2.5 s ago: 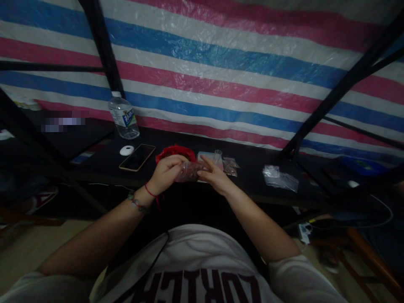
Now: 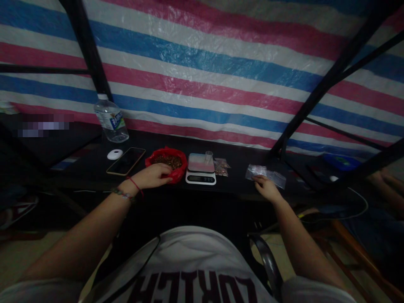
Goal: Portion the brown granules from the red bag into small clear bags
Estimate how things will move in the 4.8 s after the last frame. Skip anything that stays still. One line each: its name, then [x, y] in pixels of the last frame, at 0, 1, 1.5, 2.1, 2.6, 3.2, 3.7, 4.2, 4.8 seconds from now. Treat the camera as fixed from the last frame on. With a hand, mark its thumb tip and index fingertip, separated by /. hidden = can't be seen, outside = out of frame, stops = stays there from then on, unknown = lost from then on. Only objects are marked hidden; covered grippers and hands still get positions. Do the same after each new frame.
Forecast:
small clear zip bag: [256, 173] [251, 175] stops
small clear zip bag: [222, 163] [226, 146] [174, 160] [183, 173] [186, 174] [191, 170] [190, 173] [183, 158] [182, 156]
left hand: [174, 179]/[171, 182] [177, 168]/[180, 167] [174, 161]/[173, 167] [185, 174]/[187, 179] [187, 175]/[187, 180] [192, 168]/[191, 173] [186, 173]/[183, 181] [178, 161]/[178, 167] [169, 155]/[172, 158]
right hand: [257, 182]/[252, 178] [232, 148]/[230, 145] [197, 162]/[198, 155] [183, 182]/[180, 170] [184, 179]/[180, 171] [192, 169]/[189, 168] [194, 174]/[194, 180] [197, 165]/[197, 156] [190, 162]/[189, 159]

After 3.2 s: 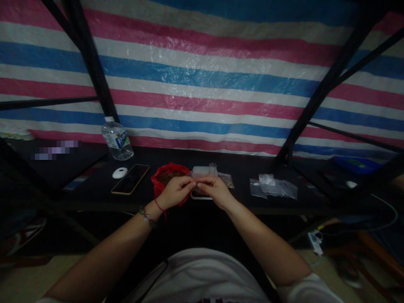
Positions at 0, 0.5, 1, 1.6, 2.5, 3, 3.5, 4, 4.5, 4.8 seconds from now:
small clear zip bag: [196, 187] [194, 190] [186, 175] [186, 172] [179, 171] [175, 171] [173, 171] [178, 171] [195, 171] [246, 173]
left hand: [196, 184]/[196, 190] [190, 190]/[188, 198] [182, 177]/[182, 183] [173, 172]/[175, 174] [179, 180]/[176, 166] [180, 181]/[174, 169] [180, 180]/[174, 171] [180, 178]/[178, 169] [181, 176]/[182, 168] [181, 184]/[181, 177]
right hand: [197, 186]/[194, 184] [198, 190]/[199, 196] [202, 180]/[201, 170] [194, 177]/[193, 174] [187, 171]/[186, 169] [185, 168]/[183, 168] [184, 169]/[183, 170] [190, 169]/[189, 169] [208, 167]/[205, 165] [251, 177]/[247, 172]

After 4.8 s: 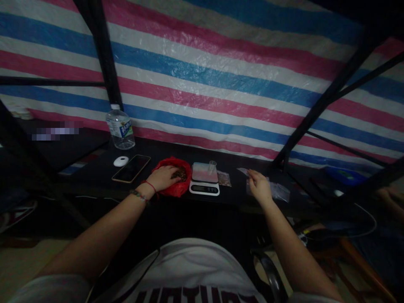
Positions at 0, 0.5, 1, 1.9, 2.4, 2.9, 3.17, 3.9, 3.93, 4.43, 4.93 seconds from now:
small clear zip bag: [245, 173] [247, 186] stops
small clear zip bag: [223, 178] [226, 178] [236, 164] [200, 173] [197, 181] [197, 182] [198, 180] [187, 169] [187, 167] [181, 162] [179, 161]
left hand: [181, 178]/[181, 171] [177, 171]/[181, 168] [183, 180]/[182, 176] [194, 179]/[191, 182] [198, 180]/[195, 185] [192, 182]/[193, 189] [189, 182]/[185, 190] [175, 164]/[175, 169] [173, 162]/[174, 165] [176, 174]/[174, 156] [159, 183]/[166, 184]
right hand: [248, 178]/[245, 172] [230, 185]/[229, 175] [238, 166]/[236, 165] [208, 170]/[208, 165] [194, 185]/[189, 182] [196, 184]/[197, 188] [204, 179]/[204, 185] [195, 172]/[195, 170] [195, 170]/[195, 169] [191, 160]/[190, 159] [190, 158]/[187, 158]

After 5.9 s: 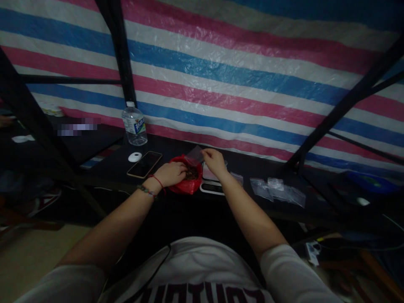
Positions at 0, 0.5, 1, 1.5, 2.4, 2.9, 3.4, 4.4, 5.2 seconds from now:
small clear zip bag: [195, 156] [211, 158] [259, 183] [255, 178] stops
small clear zip bag: [238, 179] [238, 179] [238, 179] [237, 180] [228, 164] [209, 172] [203, 171] [214, 184] [217, 183]
right hand: [203, 152]/[200, 153] [220, 158]/[218, 157] [265, 191]/[260, 189] [236, 188]/[234, 179] [235, 161]/[232, 160] [215, 167]/[210, 165] [219, 175]/[218, 172] [209, 184]/[203, 176] [219, 184]/[218, 187]

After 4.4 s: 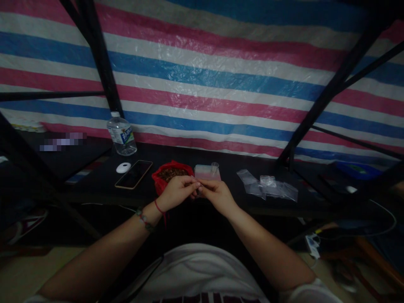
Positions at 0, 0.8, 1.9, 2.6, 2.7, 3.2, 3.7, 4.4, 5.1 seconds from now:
small clear zip bag: [197, 189] [201, 187] [184, 161] [176, 165] [176, 160] [177, 162] [186, 159] [235, 170] [238, 175]
left hand: [201, 184]/[200, 190] [192, 190]/[190, 198] [163, 173]/[163, 174] [157, 172]/[161, 168] [158, 172]/[163, 169] [161, 171]/[164, 169] [163, 165]/[165, 161] [181, 177]/[183, 174] [177, 188]/[183, 178]
right hand: [198, 188]/[192, 182] [208, 187]/[207, 191] [191, 159]/[191, 153] [178, 158]/[175, 158] [178, 157]/[174, 157] [183, 157]/[179, 157] [194, 157]/[192, 156] [244, 165]/[244, 166] [245, 175]/[244, 173]

